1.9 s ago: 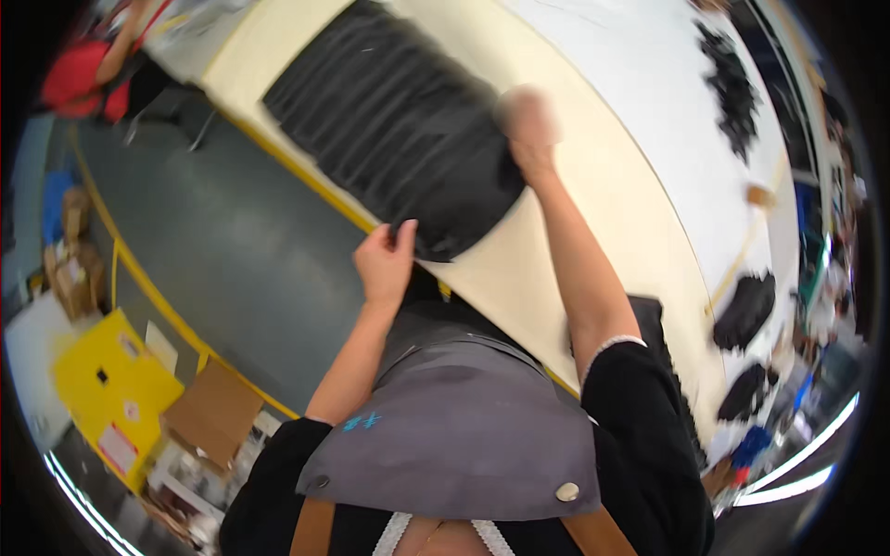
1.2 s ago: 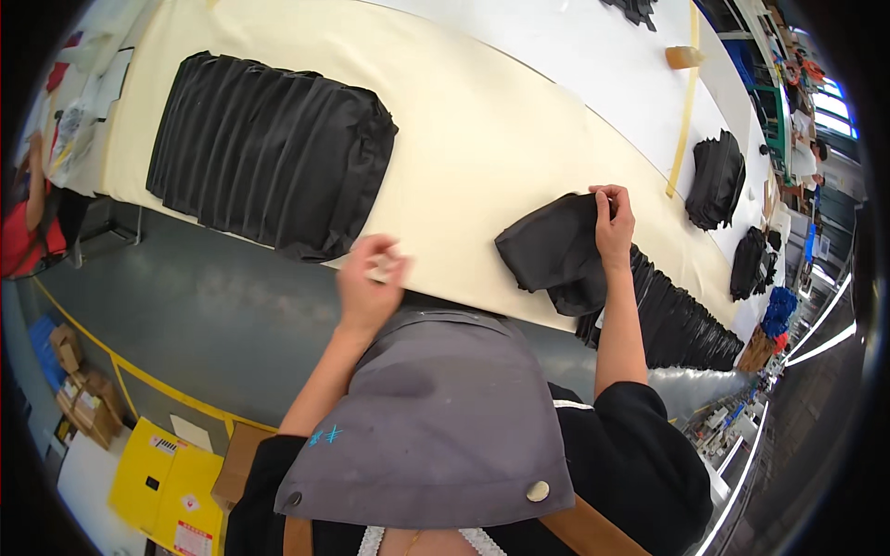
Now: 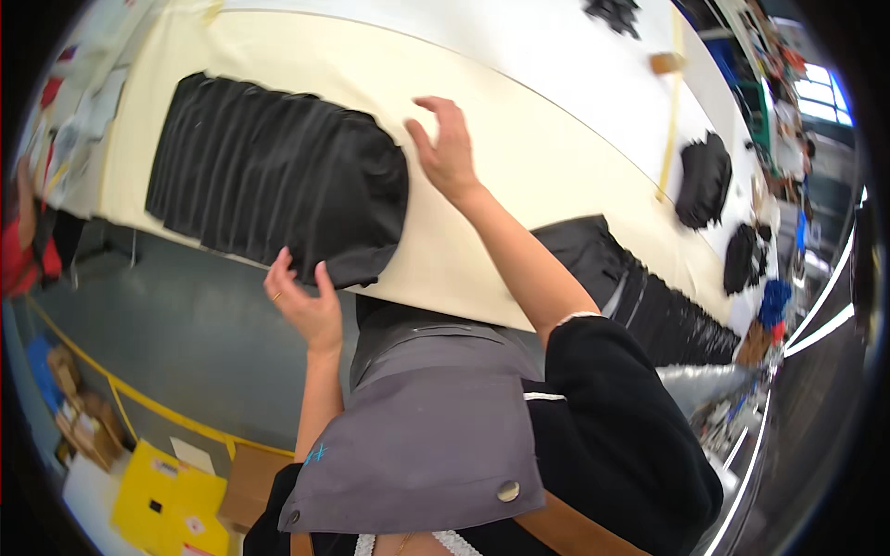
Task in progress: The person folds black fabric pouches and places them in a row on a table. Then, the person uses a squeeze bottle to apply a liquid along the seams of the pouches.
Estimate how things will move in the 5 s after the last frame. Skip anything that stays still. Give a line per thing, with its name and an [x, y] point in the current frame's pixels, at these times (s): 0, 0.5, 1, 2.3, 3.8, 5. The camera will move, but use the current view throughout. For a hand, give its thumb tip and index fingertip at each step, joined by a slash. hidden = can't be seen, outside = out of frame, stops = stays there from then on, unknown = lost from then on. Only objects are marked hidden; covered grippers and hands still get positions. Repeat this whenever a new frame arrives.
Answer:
black fabric pouch: [580, 252] [548, 252] [432, 240] [385, 213] hidden hidden
black fabric pouch: hidden hidden [603, 272] [569, 273] [398, 222] [398, 222]
bunch of black fabric pouches: hidden hidden hidden hidden [606, 304] [608, 252]
black fabric pouch: hidden hidden hidden hidden [596, 287] [539, 225]
left hand: [317, 266]/[287, 250] [498, 261]/[496, 223] [387, 275]/[387, 281] [555, 289]/[555, 236] [537, 298]/[528, 278] [594, 243]/[583, 256]
right hand: [408, 128]/[421, 108] [578, 218]/[582, 215] [451, 143]/[455, 114] [608, 235]/[605, 234] [591, 368]/[637, 340] [635, 210]/[643, 198]

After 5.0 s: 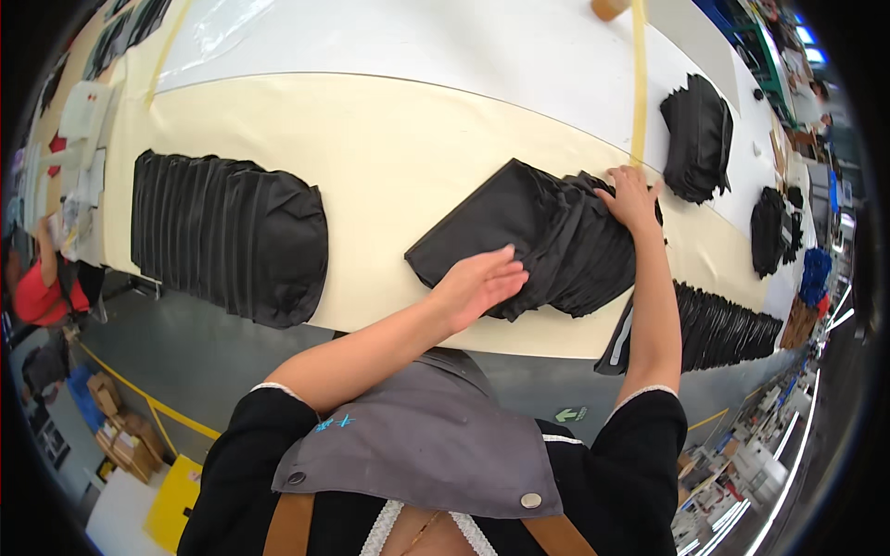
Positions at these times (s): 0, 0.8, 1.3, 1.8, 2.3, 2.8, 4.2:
bunch of black fabric pouches: [577, 246] [594, 235] stops
black fabric pouch: [480, 227] [375, 252] [305, 258] [311, 250] [311, 250] [311, 250] hidden
black fabric pouch: hidden [396, 278] [396, 278] [548, 233] [469, 270] [389, 295] [312, 254]
black fabric pouch: hidden hidden hidden hidden hidden [454, 316] [496, 261]
left hand: [505, 243]/[515, 258] [338, 306]/[345, 307] [291, 303]/[278, 314] [293, 332]/[288, 334] [462, 278]/[431, 242] [364, 321]/[381, 317] [347, 320]/[328, 314]
right hand: [604, 189]/[614, 173] [399, 153]/[394, 124] [310, 167]/[307, 143] [561, 169]/[568, 163] [496, 187]/[493, 178] [439, 178]/[429, 153] [489, 182]/[495, 169]

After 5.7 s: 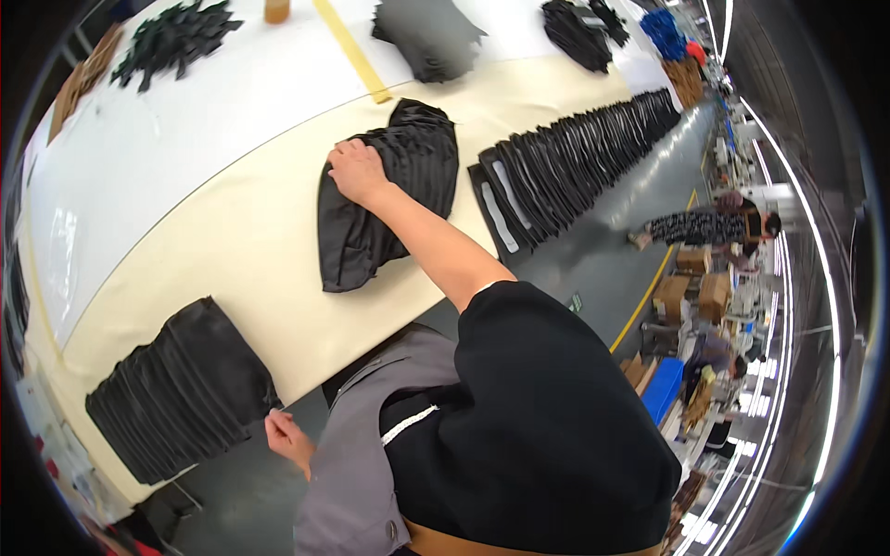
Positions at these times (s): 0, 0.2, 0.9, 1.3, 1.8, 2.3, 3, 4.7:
black fabric pouch: [343, 229] [335, 242] [301, 308] [294, 305] [248, 346] [237, 345] [237, 345] hidden
black fabric pouch: hidden hidden hidden hidden [348, 203] [348, 203] [323, 254] [247, 341]
left hand: [270, 410]/[287, 422] [285, 357]/[295, 365] [294, 313]/[278, 297] [284, 374]/[293, 378] [275, 412]/[284, 413] [266, 408]/[265, 424] [330, 296]/[267, 269] [341, 331]/[309, 317]
right hand: [331, 174]/[333, 163] [311, 183]/[321, 161] [257, 307]/[238, 303] [258, 233]/[251, 220] [194, 293]/[178, 284] [212, 272]/[200, 245] [295, 221]/[291, 208] [267, 266]/[247, 256]

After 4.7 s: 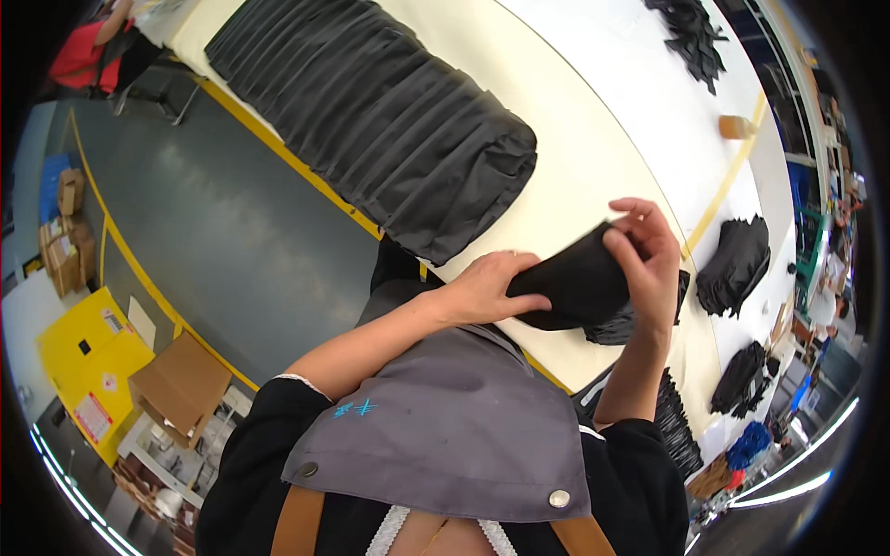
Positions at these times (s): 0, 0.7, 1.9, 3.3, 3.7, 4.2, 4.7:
black fabric pouch: [576, 285] [475, 202] hidden hidden hidden hidden hidden
black fabric pouch: hidden [629, 279] [486, 225] hidden hidden hidden hidden
black fabric pouch: hidden hidden [631, 280] [493, 217] [506, 218] stops
black fabric pouch: hidden hidden hidden [632, 279] [611, 284] [601, 272] [606, 290]
left hand: [533, 304]/[531, 262] [402, 233]/[395, 258] [433, 257]/[418, 275] [414, 242]/[406, 253] [463, 280]/[458, 272] [536, 317]/[536, 305] [560, 314]/[568, 274]
right hand: [609, 233]/[613, 207] [549, 151]/[565, 139] [520, 147]/[529, 131] [604, 191]/[625, 188] [668, 258]/[671, 251] [646, 242]/[658, 240] [651, 278]/[653, 266]

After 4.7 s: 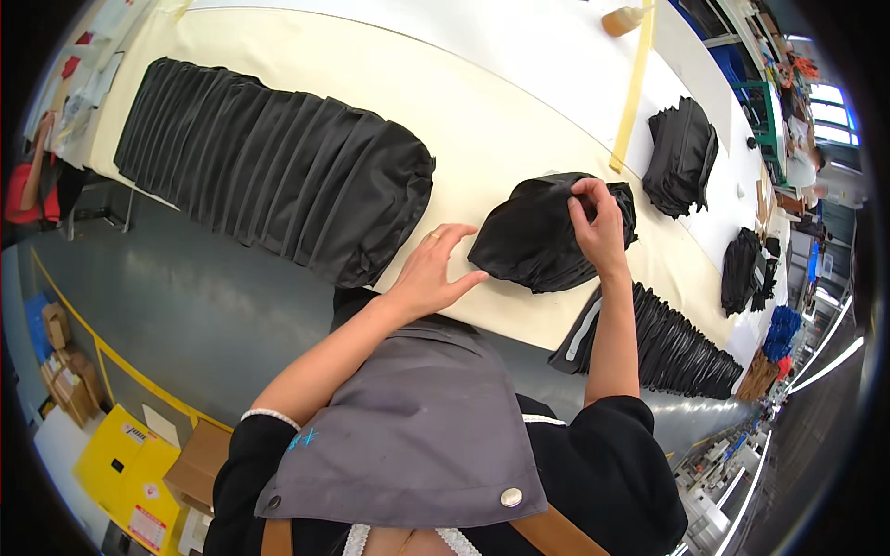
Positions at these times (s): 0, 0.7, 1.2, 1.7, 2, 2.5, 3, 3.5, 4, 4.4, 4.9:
black fabric pouch: [530, 234] [520, 238] [389, 222] [391, 214] [387, 218] [387, 218] [387, 218] hidden hidden hidden hidden
black fabric pouch: hidden hidden [474, 249] [474, 249] [510, 234] [470, 310] [434, 292] [393, 247] [412, 231] [412, 231] hidden
black fabric pouch: hidden hidden hidden hidden hidden hidden hidden [560, 227] [553, 234] [535, 266] [422, 253]
left hand: [480, 276]/[474, 232] [467, 277]/[460, 273] [360, 272]/[360, 282] [359, 261]/[357, 276] [342, 283]/[339, 288] [484, 284]/[471, 271] [437, 290]/[419, 284] [364, 276]/[351, 283] [359, 291]/[342, 294] [509, 284]/[488, 235] [385, 285]/[382, 299]
right hand: [573, 202]/[572, 189] [572, 176]/[567, 169] [407, 136]/[416, 126] [503, 140]/[521, 122] [547, 146]/[563, 135] [523, 184]/[525, 194] [481, 149]/[484, 155] [415, 136]/[425, 124] [586, 177]/[597, 171] [576, 222]/[580, 217] [443, 150]/[453, 145]

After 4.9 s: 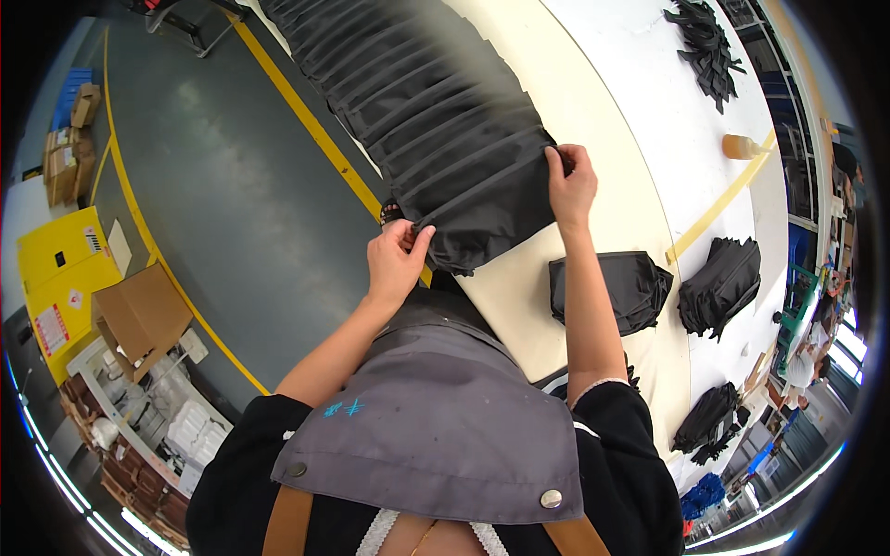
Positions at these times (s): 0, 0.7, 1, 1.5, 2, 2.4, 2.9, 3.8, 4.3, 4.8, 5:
black fabric pouch: [612, 285] [600, 285] [615, 308] [596, 311] [509, 225] [535, 229] [535, 229] hidden hidden hidden hidden
black fabric pouch: hidden hidden hidden hidden [620, 295] [620, 295] [618, 308] [517, 240] [539, 243] stops
black fabric pouch: hidden hidden hidden hidden hidden hidden hidden [622, 297] [608, 303] [601, 315] [541, 276]
left hand: [431, 227]/[418, 239] [486, 263]/[478, 239] [565, 299]/[566, 268] [546, 303]/[549, 271] [445, 243]/[428, 233] [440, 244]/[414, 228] [575, 322]/[596, 265] [453, 260]/[424, 239] [550, 301]/[557, 270] [550, 320]/[541, 305] [485, 288]/[471, 285]
right hand: [552, 148]/[561, 149] [649, 261]/[654, 260] [654, 274]/[656, 270] [623, 270]/[624, 261] [554, 166]/[564, 163] [640, 241]/[660, 238] [657, 301]/[662, 296] [580, 201]/[601, 190] [657, 300]/[661, 303] [655, 278]/[656, 280] [599, 223]/[603, 224]

